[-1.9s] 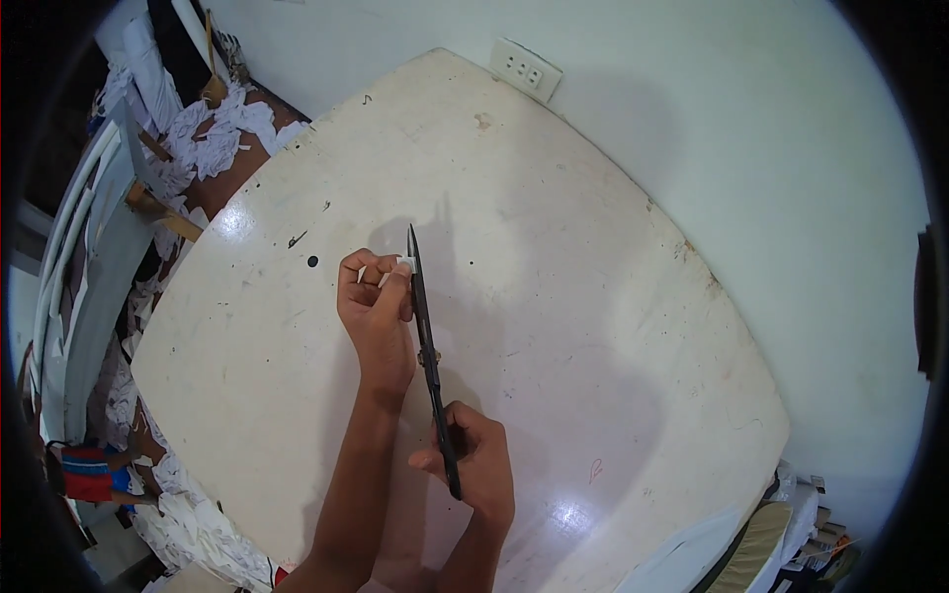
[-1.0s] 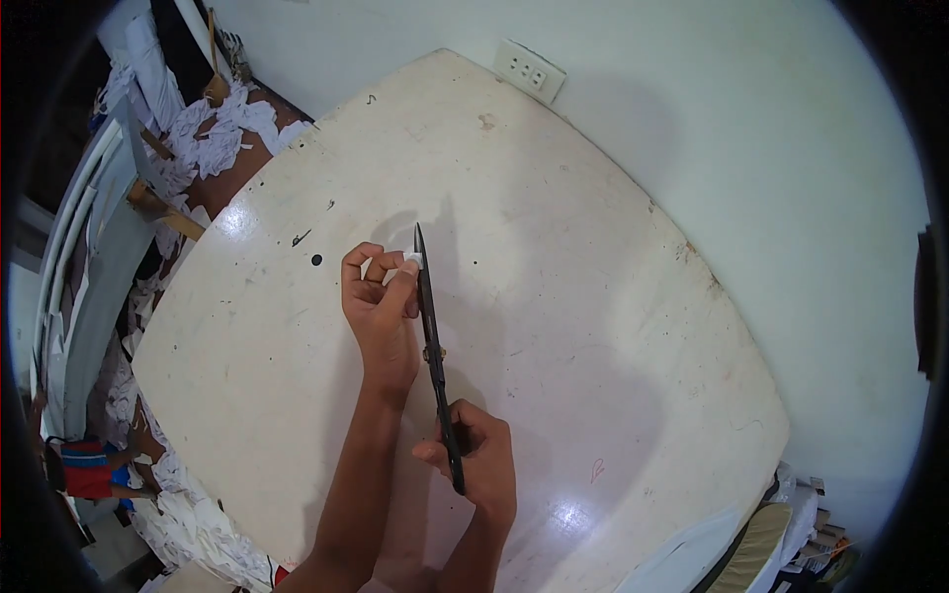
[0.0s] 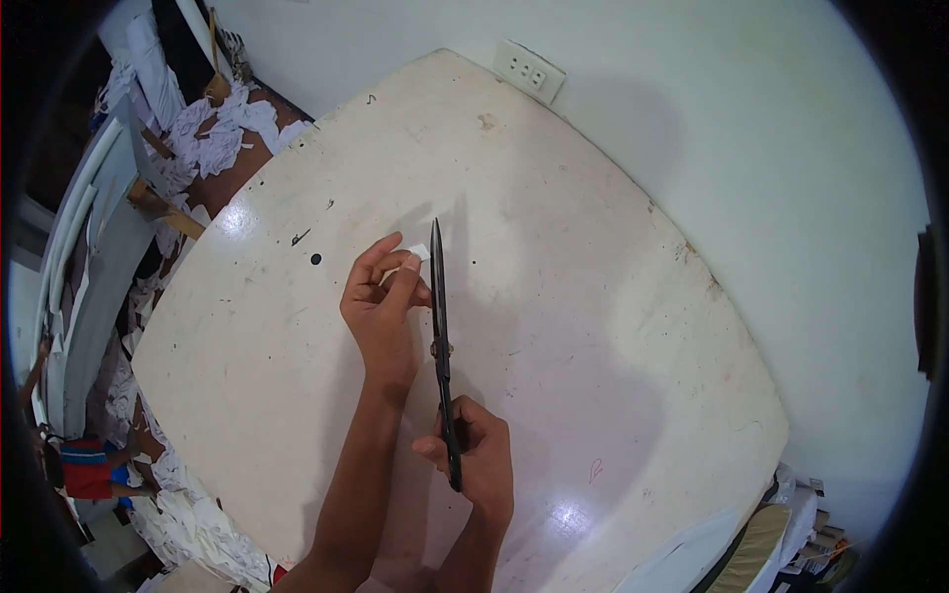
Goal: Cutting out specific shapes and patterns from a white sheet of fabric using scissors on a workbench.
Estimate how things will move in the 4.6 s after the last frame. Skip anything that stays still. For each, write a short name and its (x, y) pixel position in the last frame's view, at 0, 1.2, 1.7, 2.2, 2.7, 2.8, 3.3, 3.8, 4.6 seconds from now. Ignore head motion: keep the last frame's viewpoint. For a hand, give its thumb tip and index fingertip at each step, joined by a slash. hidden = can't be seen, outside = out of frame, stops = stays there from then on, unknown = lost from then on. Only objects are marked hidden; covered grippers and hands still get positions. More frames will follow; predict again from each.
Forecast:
large black scissors: (442, 351) (423, 360) stops
small white fabric scrap: (417, 254) (390, 264) (389, 263) (395, 264) stops
left hand: (410, 263)/(400, 238) (382, 268)/(368, 259) (382, 269)/(367, 259) (386, 267)/(370, 258) (391, 269)/(369, 264) (390, 270)/(367, 264) stops
right hand: (408, 439)/(444, 436) (395, 458)/(440, 443) (396, 453)/(439, 443) (398, 452)/(440, 443) (398, 449)/(438, 441) (398, 447)/(440, 439) (400, 454)/(439, 442) stops

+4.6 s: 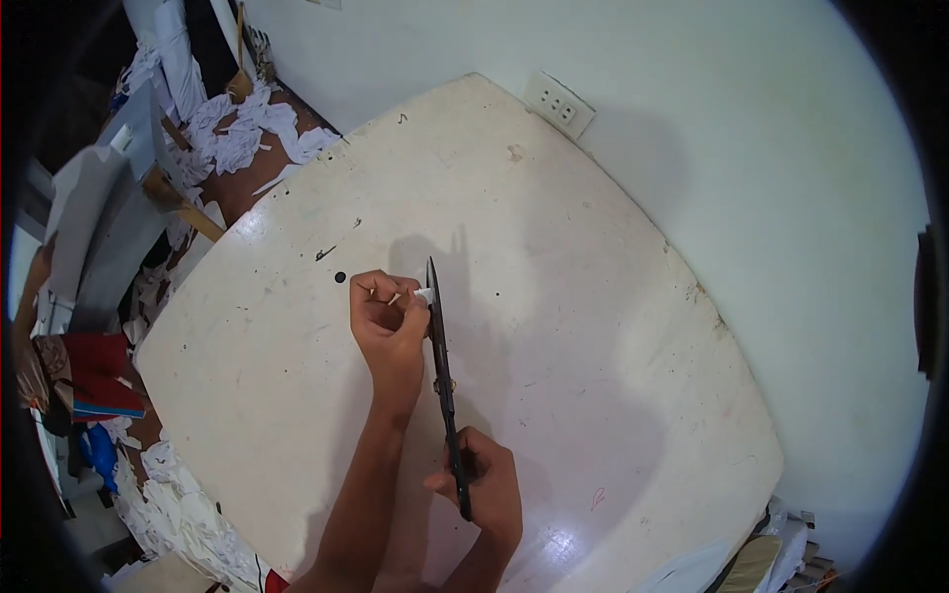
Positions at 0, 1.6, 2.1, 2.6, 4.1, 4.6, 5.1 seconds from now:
large black scissors: (445, 388) (513, 358) (575, 501) outside outside (318, 591) (318, 581)
white sheet with brown shirt print: (82, 230) (82, 230) (82, 230) (82, 230) (540, 568) outside (381, 582)
left hand: (419, 300)/(392, 293) (361, 161)/(349, 147) (395, 572)/(398, 562) (255, 545)/(272, 539) (339, 502)/(361, 488) (330, 520)/(353, 504) (318, 520)/(337, 500)
right hand: (415, 477)/(450, 465) (462, 399)/(464, 423) (529, 513)/(517, 524) outside outside outside (290, 588)/outside

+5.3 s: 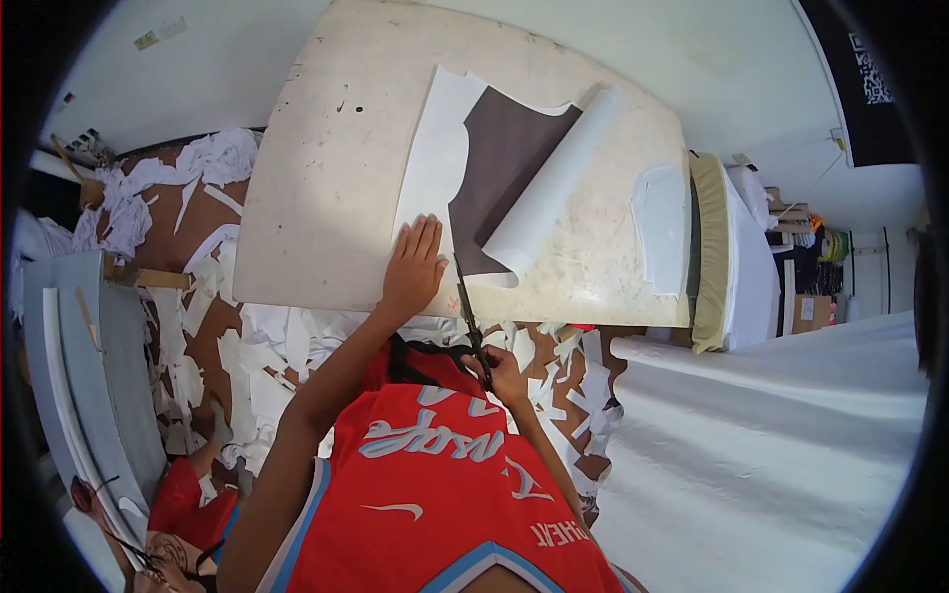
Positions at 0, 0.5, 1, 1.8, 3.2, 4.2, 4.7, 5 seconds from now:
large black scissors: (473, 331) (460, 297) (444, 253) (437, 199) (424, 156) (421, 114) (525, 180) (607, 244)
white sheet with brown shirt print: (501, 175) (492, 162) (482, 148) (481, 122) (469, 98) (485, 89) (533, 94) (527, 138)
long white offcut strip: hidden hidden hidden (420, 160) (394, 149) (393, 135) (261, 155) (261, 155)
right hand: (465, 358)/(475, 367) (453, 323)/(462, 343) (434, 275)/(443, 300) (425, 221)/(431, 248) (414, 177)/(427, 201) (406, 128)/(414, 155) (509, 196)/(506, 221) (579, 236)/(570, 258)

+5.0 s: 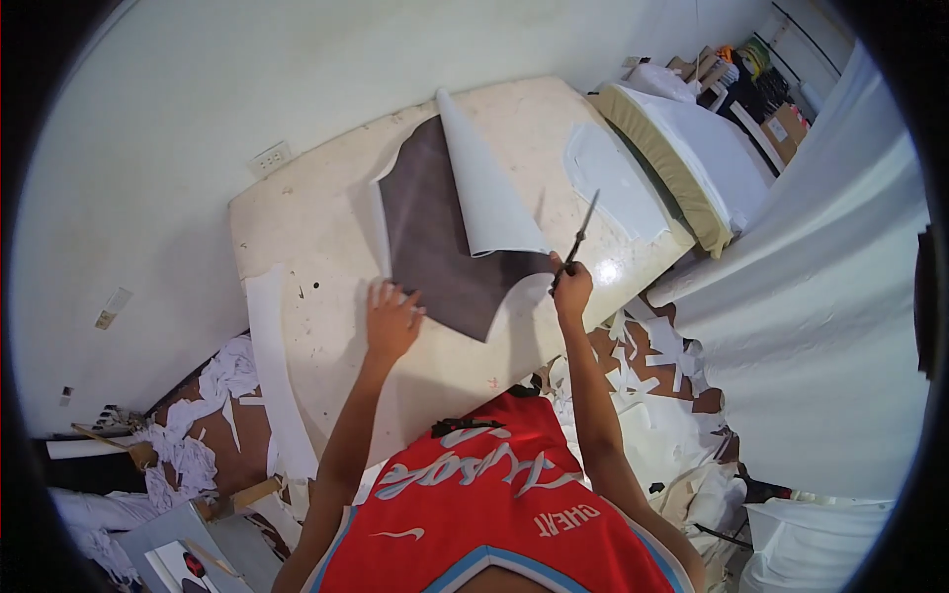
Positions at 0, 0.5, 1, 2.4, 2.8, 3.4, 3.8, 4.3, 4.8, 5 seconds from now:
large black scissors: (575, 246) (573, 267) (563, 256) (692, 184) stops
white sheet with brown shirt print: (449, 225) (394, 256) (341, 250) (417, 14) (663, 41) (750, 131) (752, 137) (765, 132) (726, 131) (708, 138)
left hand: (420, 313)/(414, 294) (347, 312)/(310, 298) (272, 286)/(268, 292) unknown
right hand: (550, 256)/(557, 278) (556, 288)/(576, 301) (562, 292)/(577, 282) (600, 69)/(599, 66) (738, 91)/(737, 85) (814, 211)/(815, 208) (822, 201)/(822, 196) (830, 178)/(830, 167) (781, 205)/(780, 197) (765, 202)/(764, 194)

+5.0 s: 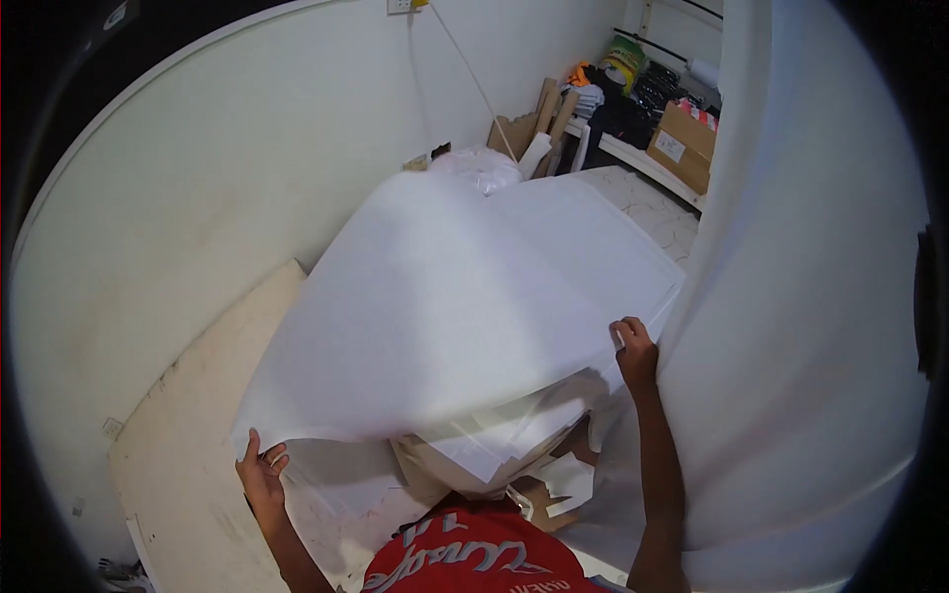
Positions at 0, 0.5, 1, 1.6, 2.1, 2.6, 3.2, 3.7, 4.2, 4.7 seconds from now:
white sheet with brown shirt print: (433, 319) (400, 380) (385, 372) (417, 382) (397, 373) (400, 365) (412, 382) (393, 378) (394, 372) (455, 332)
left hand: (250, 431)/(255, 429) (215, 495)/(223, 494) (187, 481)/(196, 475) (253, 522)/(251, 516) (231, 512)/(235, 510) (250, 503)/(251, 494) (245, 486)/(252, 477) (238, 488)/(227, 462) (240, 487)/(230, 467) (378, 440)/(375, 435)
right hand: (623, 340)/(617, 330) (572, 425)/(570, 402) (486, 307)/(498, 312) (549, 269)/(542, 255) (481, 274)/(489, 284) (503, 253)/(505, 244) (491, 325)/(501, 304) (501, 259)/(509, 250) (488, 257)/(490, 245) (488, 271)/(502, 245)

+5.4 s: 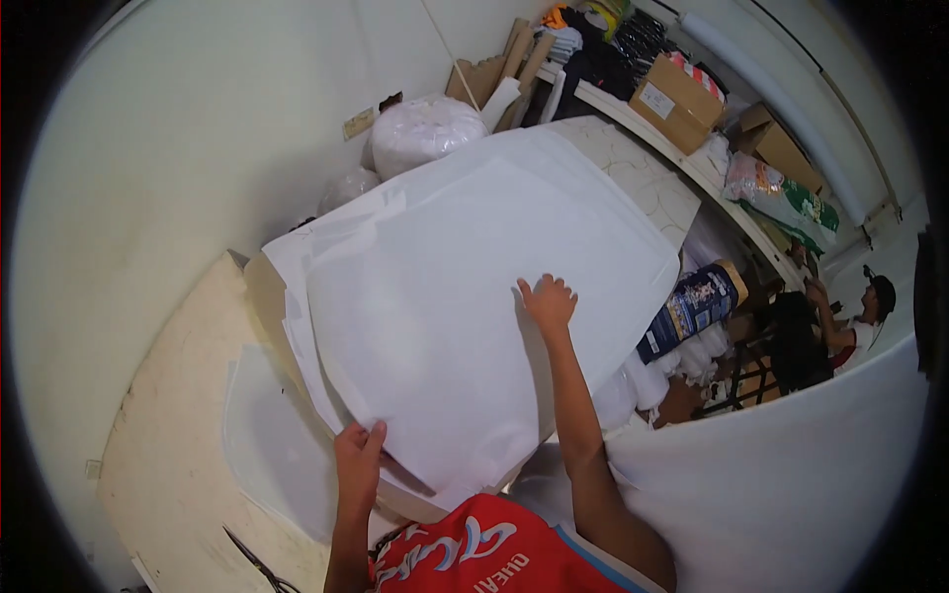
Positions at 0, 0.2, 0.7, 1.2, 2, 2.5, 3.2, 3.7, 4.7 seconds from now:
white sheet with brown shirt print: (460, 319) (441, 321) (433, 313) (410, 314) (448, 300) (456, 297) (464, 263) (455, 275) (424, 308)
left hand: (376, 426)/(381, 424) (345, 442)/(348, 431) (349, 443)/(346, 437) (359, 427)/(358, 425) (372, 432)/(366, 452) (371, 446)/(363, 464) (362, 446)/(361, 467) (367, 443)/(364, 451) (342, 503)/(357, 512)
right hand: (522, 279)/(545, 276) (525, 267)/(542, 260) (578, 207)/(573, 205) (591, 179)/(581, 170) (505, 215)/(521, 189) (533, 172)/(528, 159) (494, 183)/(509, 170) (493, 186)/(511, 176) (403, 332)/(412, 301)

